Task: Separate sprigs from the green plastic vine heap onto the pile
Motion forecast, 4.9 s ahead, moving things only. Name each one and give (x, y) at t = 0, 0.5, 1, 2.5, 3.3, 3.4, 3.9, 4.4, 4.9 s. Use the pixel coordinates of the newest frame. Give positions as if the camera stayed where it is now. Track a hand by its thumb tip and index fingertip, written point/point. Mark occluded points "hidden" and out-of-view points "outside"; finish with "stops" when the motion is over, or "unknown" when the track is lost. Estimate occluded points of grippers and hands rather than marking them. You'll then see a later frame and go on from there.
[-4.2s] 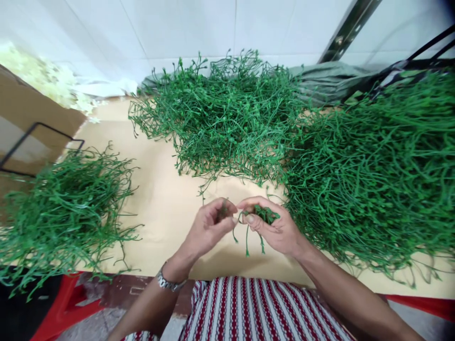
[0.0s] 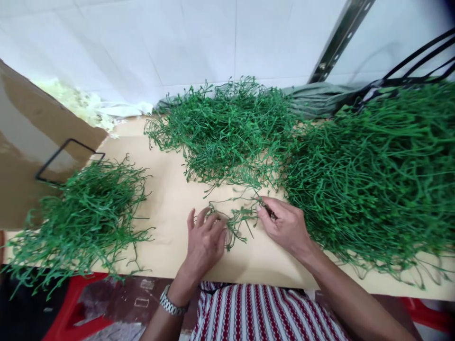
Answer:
branched green plastic vine cluster: (235, 218) (235, 209) (241, 225) (254, 227) (248, 229) (244, 227) (237, 217) (241, 218) (233, 220)
bunch of green plastic sprigs: hidden hidden hidden hidden hidden hidden (293, 219) (260, 206) (257, 230)
left hand: (225, 228)/(230, 218) (239, 218)/(241, 216) (242, 218)/(241, 226) (254, 225)/(254, 232) (252, 220)/(245, 220) (250, 216)/(243, 217) (243, 190)/(235, 193) (248, 196)/(244, 198) (237, 189)/(230, 197)
right hand: (262, 207)/(257, 202) (249, 219)/(250, 205) (254, 248)/(250, 245) (260, 220)/(262, 222) (252, 224)/(255, 231) (250, 221)/(254, 229) (270, 191)/(263, 199) (248, 202)/(242, 193) (258, 217)/(250, 225)

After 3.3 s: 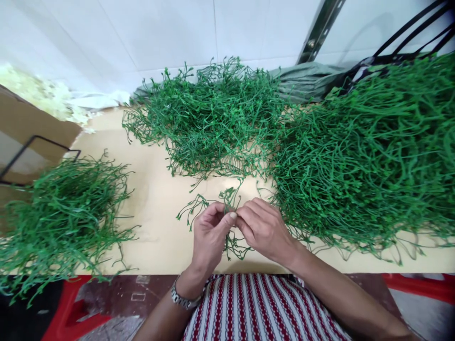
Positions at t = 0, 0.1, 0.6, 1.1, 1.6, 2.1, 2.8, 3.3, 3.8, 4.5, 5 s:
branched green plastic vine cluster: (232, 223) (228, 221) (219, 212) (224, 212) (216, 215) (223, 218) (222, 225) (223, 225) (223, 223) (219, 222) (218, 225)
bunch of green plastic sprigs: hidden hidden (274, 210) (245, 198) (241, 223) (250, 200) (245, 205) (243, 206) (248, 203) (258, 200) (247, 210)
left hand: (235, 214)/(229, 214) (233, 209)/(226, 211) (224, 183)/(216, 187) (230, 190)/(227, 191) (218, 182)/(212, 191) (229, 196)/(228, 204) (233, 203)/(228, 214) (231, 200)/(229, 211) (227, 193)/(223, 204) (226, 195)/(224, 207) (226, 201)/(226, 207)
right hand: (236, 217)/(240, 224) (233, 215)/(238, 223) (251, 183)/(244, 191) (232, 195)/(226, 186) (242, 210)/(234, 219) (245, 198)/(237, 195) (235, 206)/(235, 209) (240, 205)/(239, 213) (238, 210)/(236, 218) (242, 192)/(240, 199) (233, 212)/(230, 199)

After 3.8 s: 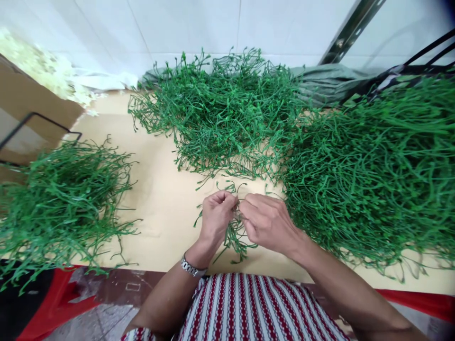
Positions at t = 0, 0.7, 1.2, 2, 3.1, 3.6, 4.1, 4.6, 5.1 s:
branched green plastic vine cluster: (232, 227) (229, 226) (227, 228) (228, 233) (232, 231) (232, 235) (232, 236) (232, 243) (229, 240)
bunch of green plastic sprigs: (261, 209) (274, 208) (262, 217) (254, 213) (284, 224) (263, 218) (260, 220) (257, 231) (269, 223)
left hand: (238, 195)/(234, 207) (239, 198)/(235, 210) (237, 204)/(236, 210) (241, 208)/(236, 214) (245, 212)/(244, 219) (241, 218)/(241, 228) (239, 217)/(245, 221) (234, 227)/(238, 234) (244, 219)/(246, 221)
right hand: (249, 215)/(245, 223) (257, 197)/(254, 204) (246, 218)/(244, 203) (244, 212)/(239, 200) (279, 204)/(259, 200) (251, 224)/(245, 211) (251, 217)/(246, 215) (253, 224)/(249, 230) (255, 209)/(257, 221)

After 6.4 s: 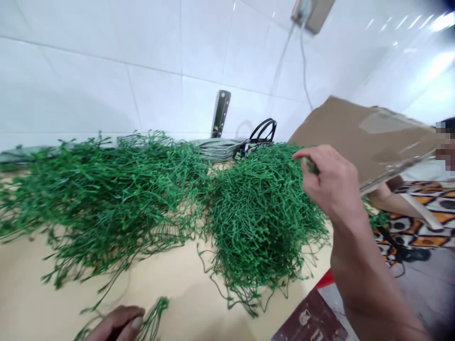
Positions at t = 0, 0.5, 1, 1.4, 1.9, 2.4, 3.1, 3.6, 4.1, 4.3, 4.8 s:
bunch of green plastic sprigs: hidden hidden hidden hidden hidden hidden hidden (181, 327) (170, 322) (173, 319) (175, 316)
right hand: (297, 164)/(289, 162) (272, 167)/(270, 161) (193, 313)/(175, 302) outside (153, 324)/(139, 328) (153, 340)/(153, 340) outside outside outside/(144, 334) (152, 334)/(150, 333) (157, 339)/(163, 335)

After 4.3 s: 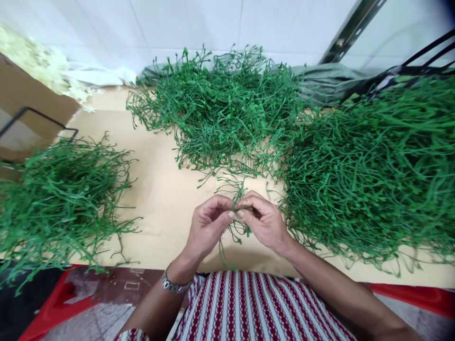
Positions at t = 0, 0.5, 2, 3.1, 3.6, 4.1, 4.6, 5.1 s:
branched green plastic vine cluster: (235, 218) (232, 218) (230, 213) (236, 217) (238, 218) (239, 222) (240, 229) (241, 219)
bunch of green plastic sprigs: (253, 212) (253, 212) (281, 220) (254, 215) (255, 222) (256, 227) (258, 226) (257, 218)
left hand: (236, 212)/(233, 210) (233, 212)/(235, 222) (233, 217)/(234, 227) (239, 219)/(236, 214) (235, 222)/(232, 232) (238, 227)/(232, 238) (243, 227)/(236, 241) (239, 221)/(230, 233)
right hand: (238, 212)/(236, 211) (239, 217)/(243, 218) (266, 194)/(267, 204) (245, 215)/(236, 215) (245, 222)/(240, 223) (250, 224)/(249, 231) (251, 227)/(252, 234) (246, 220)/(246, 225)

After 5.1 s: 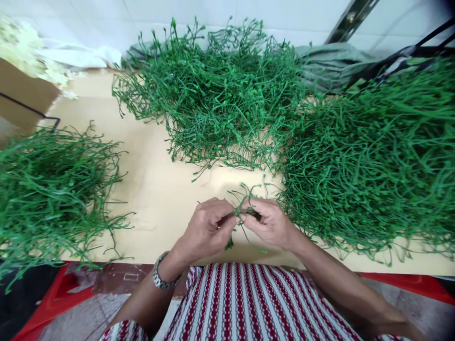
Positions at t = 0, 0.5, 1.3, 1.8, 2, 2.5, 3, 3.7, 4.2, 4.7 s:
branched green plastic vine cluster: (237, 214) (235, 217) (242, 211) (242, 230) (240, 222) (241, 248) (240, 230) (232, 203) stops
bunch of green plastic sprigs: (253, 213) (253, 216) hidden hidden hidden hidden (266, 215) (259, 193) (252, 192) (251, 196)
left hand: (234, 217)/(225, 230) (229, 221)/(225, 225) (234, 216)/(234, 224) (235, 238)/(225, 236) (240, 226)/(229, 232) (246, 255)/(233, 261) (242, 225)/(234, 228) (238, 189)/(232, 201) (235, 188)/(234, 197) (234, 184)/(236, 193)
right hand: (242, 216)/(242, 221) (244, 219)/(240, 222) (251, 215)/(245, 218) (248, 232)/(249, 244) (247, 219)/(246, 229) (252, 249)/(258, 261) (258, 221)/(253, 233) (246, 194)/(248, 185) (238, 195)/(246, 202) (237, 200)/(244, 205)

